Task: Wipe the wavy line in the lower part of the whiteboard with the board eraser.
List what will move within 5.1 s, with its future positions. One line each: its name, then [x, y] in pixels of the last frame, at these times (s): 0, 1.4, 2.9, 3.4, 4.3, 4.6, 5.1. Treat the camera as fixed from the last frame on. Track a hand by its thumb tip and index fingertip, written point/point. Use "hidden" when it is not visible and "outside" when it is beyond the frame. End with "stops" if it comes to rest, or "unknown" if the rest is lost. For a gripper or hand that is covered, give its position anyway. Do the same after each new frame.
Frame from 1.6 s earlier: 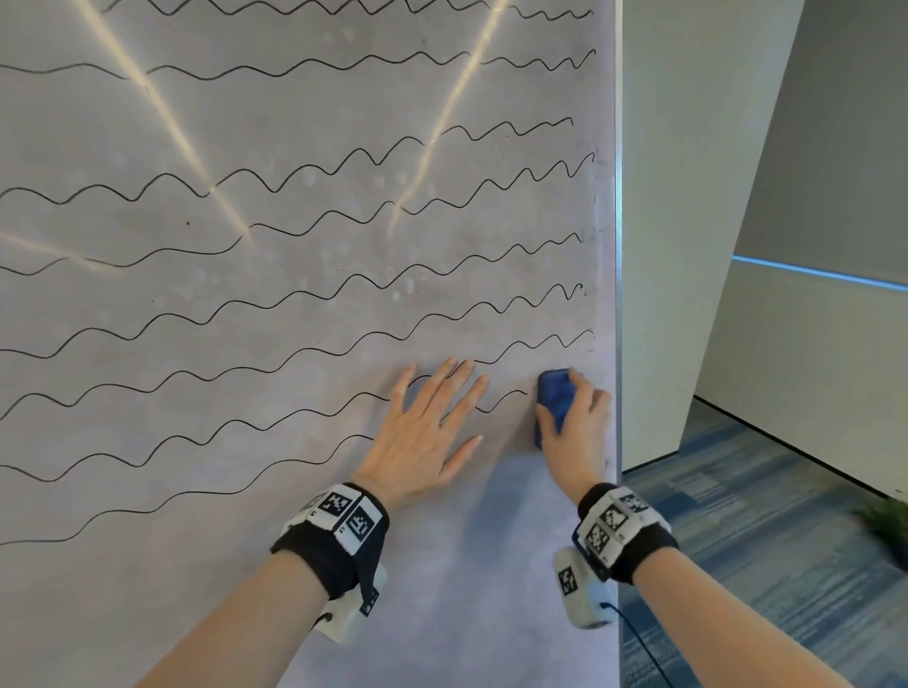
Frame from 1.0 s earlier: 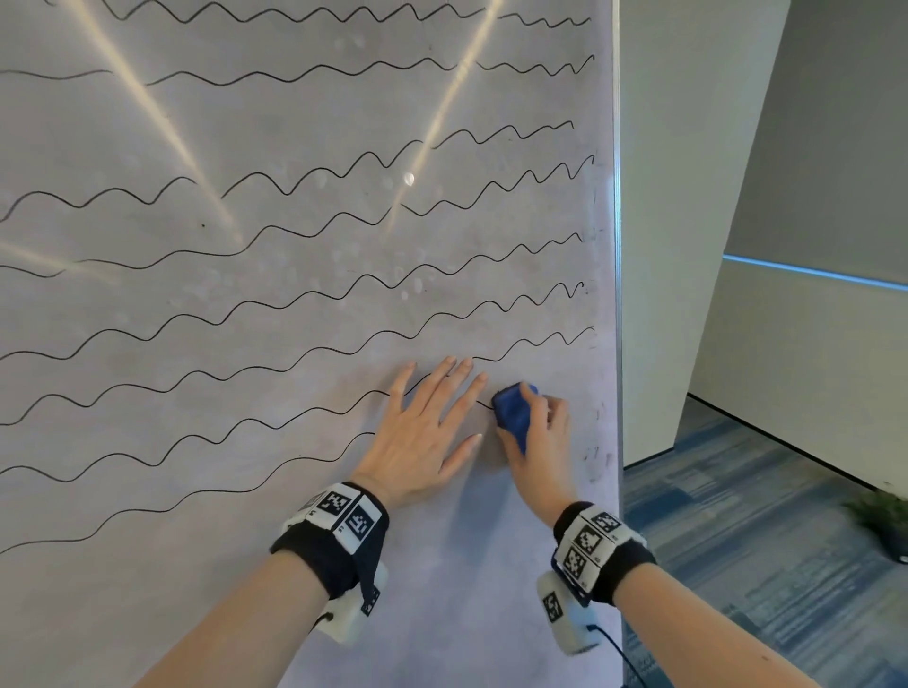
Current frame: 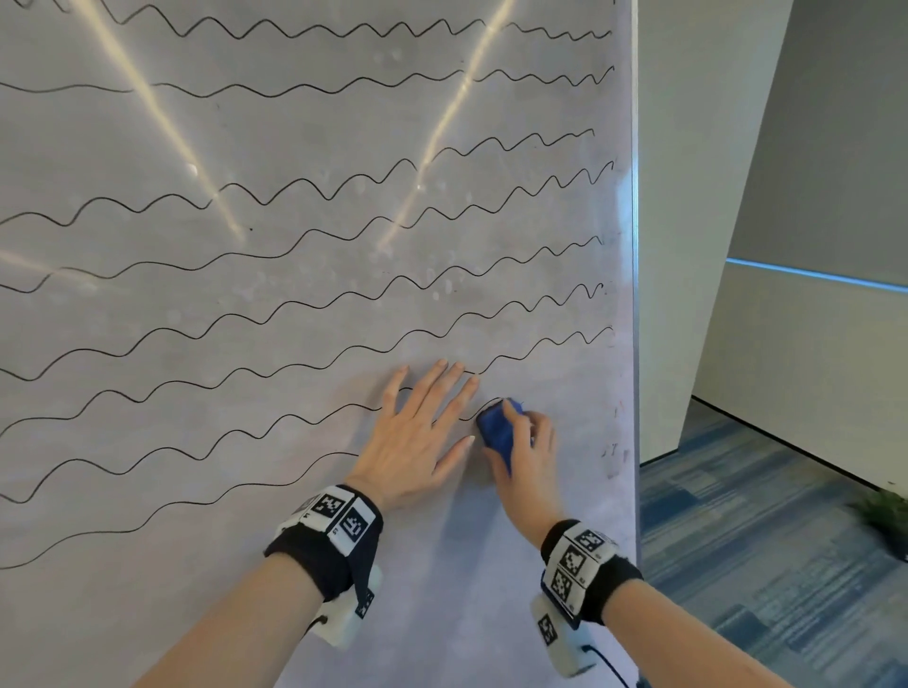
blue board eraser: [499, 428] [465, 427] [431, 460] [442, 445] [358, 479] [345, 478] [371, 465]
left hand: [465, 433]/[466, 378] [426, 451]/[425, 391] [379, 459]/[378, 398] [361, 456]/[362, 395] [298, 489]/[301, 422] [280, 493]/[280, 427] [298, 498]/[296, 431]
right hand: [493, 453]/[504, 404] [458, 452]/[472, 403] [442, 493]/[430, 438] [442, 474]/[448, 420] [364, 510]/[362, 452] [342, 508]/[354, 451] [366, 499]/[382, 445]

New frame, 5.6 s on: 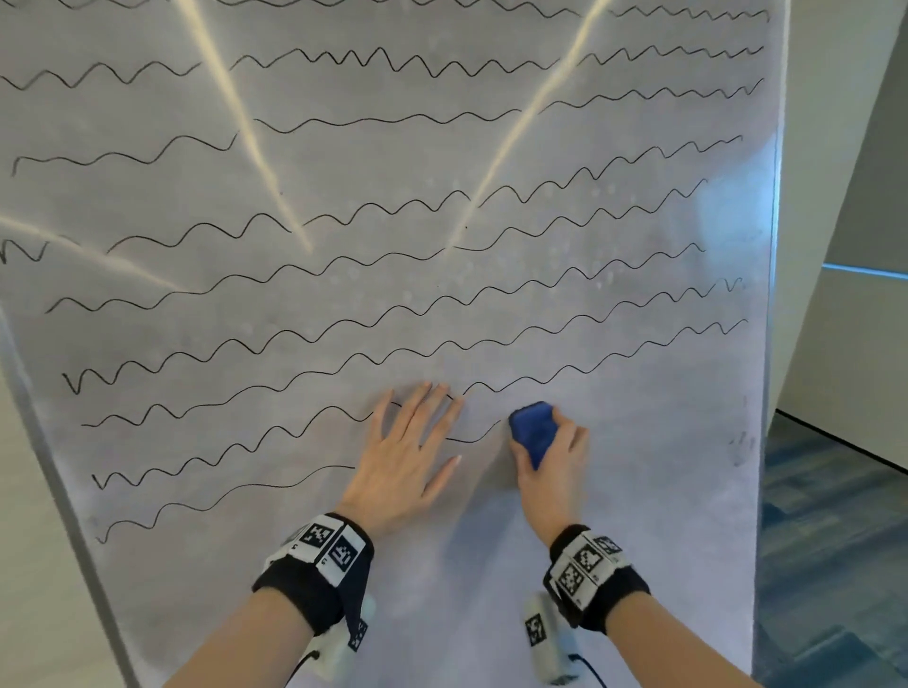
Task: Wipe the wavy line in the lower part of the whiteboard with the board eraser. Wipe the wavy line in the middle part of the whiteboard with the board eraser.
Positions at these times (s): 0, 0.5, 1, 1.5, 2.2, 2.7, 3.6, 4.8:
blue board eraser: [535, 433] [472, 449] [442, 462] [475, 471] [431, 454] [372, 482] [384, 465] [343, 480]
left hand: [454, 455]/[452, 402] [423, 465]/[425, 409] [417, 486]/[416, 424] [451, 466]/[472, 440] [393, 486]/[438, 436] [326, 516]/[382, 460] [351, 496]/[396, 452] [300, 513]/[363, 466]
right hand: [517, 451]/[552, 415] [461, 472]/[485, 429] [435, 490]/[447, 436] [493, 484]/[512, 423] [505, 465]/[521, 415] [477, 472]/[491, 423] [431, 483]/[448, 435] [382, 493]/[397, 441]

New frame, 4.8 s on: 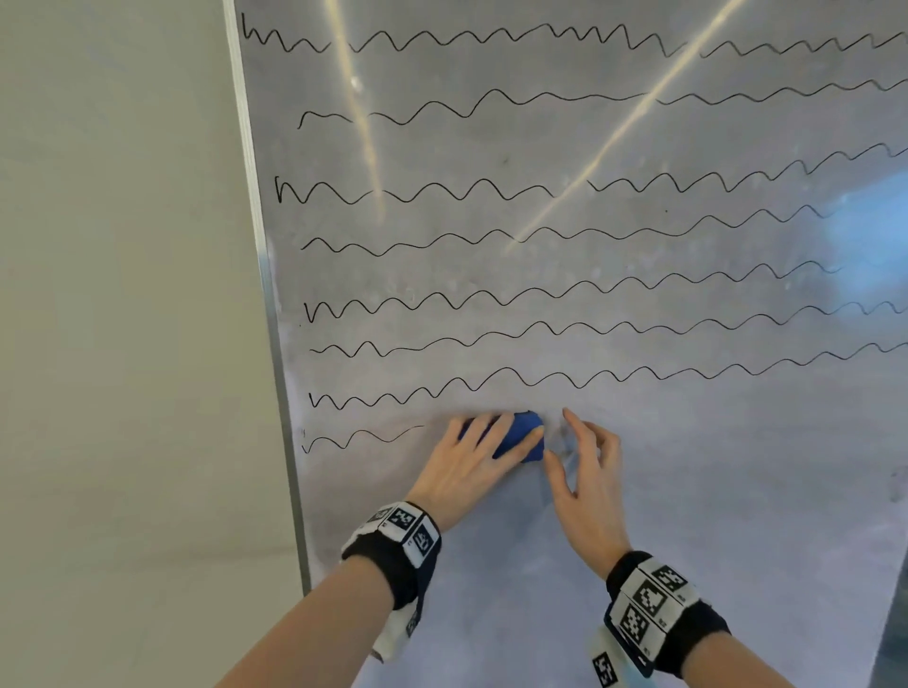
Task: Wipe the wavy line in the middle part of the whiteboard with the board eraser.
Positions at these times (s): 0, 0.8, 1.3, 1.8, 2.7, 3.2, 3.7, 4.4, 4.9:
blue board eraser: [508, 437] [418, 448] [429, 440] [382, 451] [355, 478] [355, 452] [345, 417] [352, 400] [391, 426]
left hand: [470, 460]/[524, 428] [367, 472]/[437, 436] [389, 457]/[447, 435] [335, 484]/[404, 439] [312, 498]/[379, 469] [321, 469]/[381, 443] [308, 434]/[370, 407] [312, 412]/[376, 390] [361, 432]/[414, 417]
right hand: [548, 455]/[568, 409] [517, 450]/[536, 406] [483, 455]/[504, 411] [476, 455]/[494, 412] [458, 453]/[478, 410] [470, 445]/[492, 402] [467, 445]/[490, 401] [471, 436]/[491, 392] [504, 450]/[526, 406]

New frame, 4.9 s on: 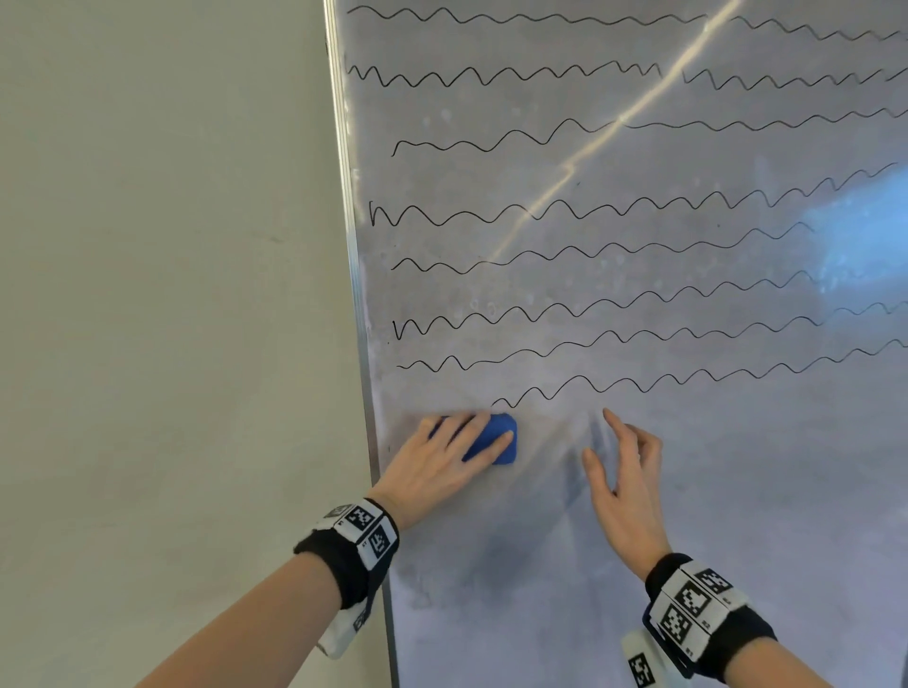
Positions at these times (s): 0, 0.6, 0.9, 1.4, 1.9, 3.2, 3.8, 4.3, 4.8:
blue board eraser: [480, 438] [536, 407] [473, 415] [580, 401] [579, 390] [536, 394] [673, 391] [714, 381] [705, 375]
left hand: [455, 445]/[497, 428] [505, 424]/[544, 395] [432, 442]/[480, 395] [556, 426]/[589, 382] [548, 416]/[584, 371] [513, 430]/[547, 375] [623, 429]/[675, 386] [676, 441]/[716, 390] [672, 403]/[712, 361]
right hand: [588, 455]/[606, 412] [614, 451]/[630, 408] [618, 446]/[630, 401] [672, 441]/[685, 398] [695, 441]/[708, 399] [716, 439]/[724, 397] [782, 430]/[803, 390] [819, 430]/[846, 390] [811, 398]/[824, 360]

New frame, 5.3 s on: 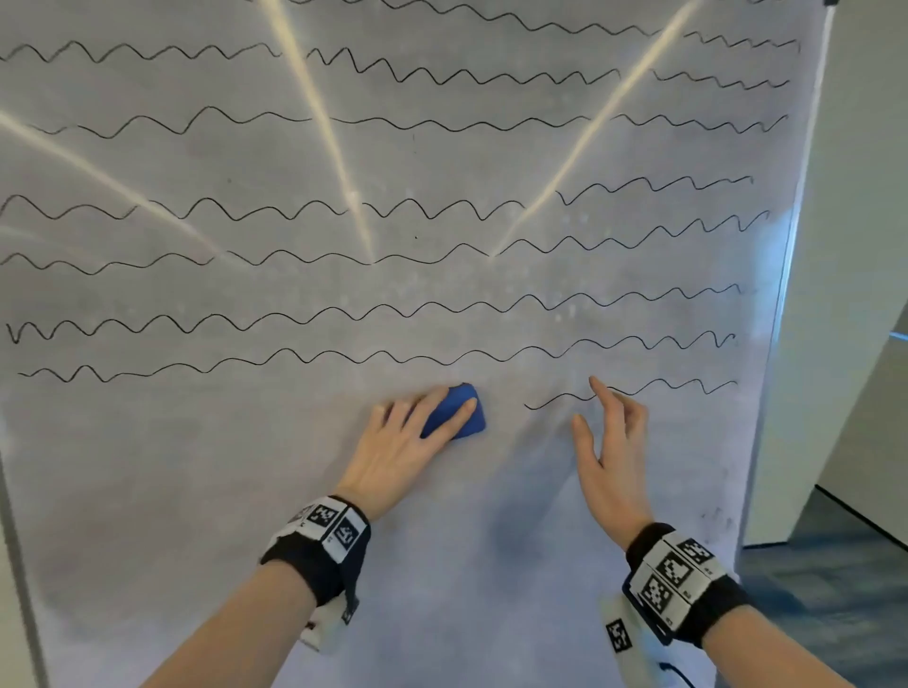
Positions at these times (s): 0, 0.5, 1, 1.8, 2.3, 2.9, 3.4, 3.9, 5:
blue board eraser: [450, 413] [551, 430] [519, 406] [601, 408] [607, 390] [609, 396] [609, 417] [659, 402] [678, 403]
left hand: [412, 451]/[461, 399] [494, 468]/[556, 429] [470, 448]/[528, 401] [555, 458]/[611, 407] [571, 426]/[619, 389] [572, 426]/[622, 386] [563, 448]/[626, 406] [634, 434]/[653, 364] [570, 439]/[572, 393]
right hand: [577, 421]/[591, 380] [621, 444]/[643, 402] [625, 461]/[652, 419] [704, 440]/[725, 399] [716, 441]/[734, 400] [736, 445]/[753, 405] [754, 450]/[769, 409] [685, 421]/[696, 381] [657, 420]/[685, 378]

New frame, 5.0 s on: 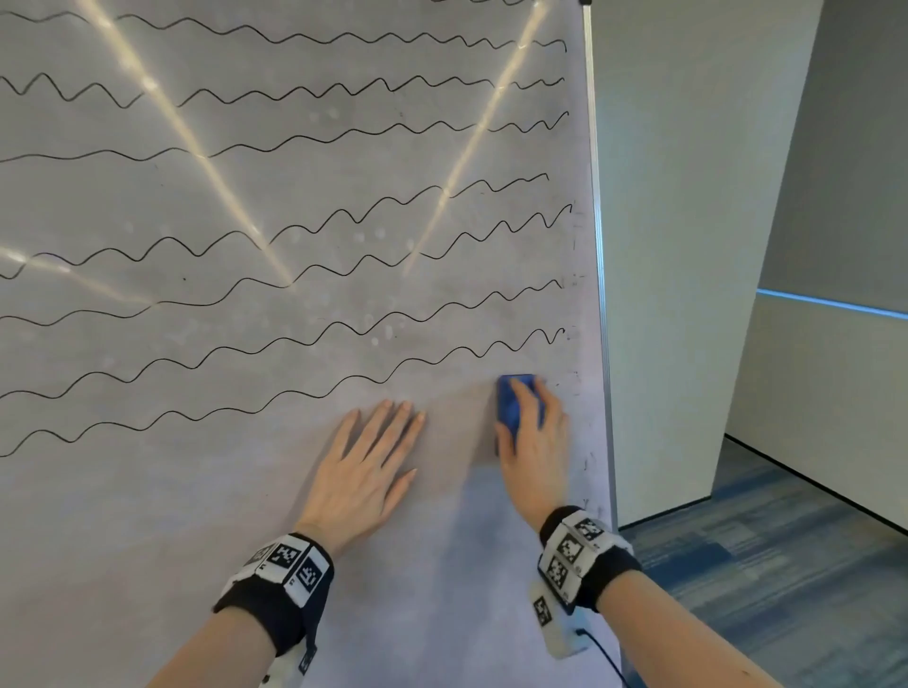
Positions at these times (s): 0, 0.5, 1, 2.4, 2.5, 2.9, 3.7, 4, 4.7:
blue board eraser: [518, 407] [551, 405] [565, 371] [541, 340] [489, 350] [519, 349] [502, 370] [381, 391] [432, 363]
left hand: [410, 466]/[412, 416] [414, 464]/[412, 413] [417, 461]/[413, 417] [382, 470]/[385, 415] [368, 470]/[370, 415] [366, 472]/[369, 419] [347, 482]/[361, 428] [301, 493]/[312, 435] [277, 498]/[293, 440]
right hand: [503, 427]/[518, 381] [537, 421]/[557, 377] [547, 388]/[566, 343] [523, 359]/[544, 317] [474, 379]/[487, 327] [499, 369]/[520, 329] [489, 394]/[496, 344] [377, 426]/[368, 373] [415, 380]/[434, 338]

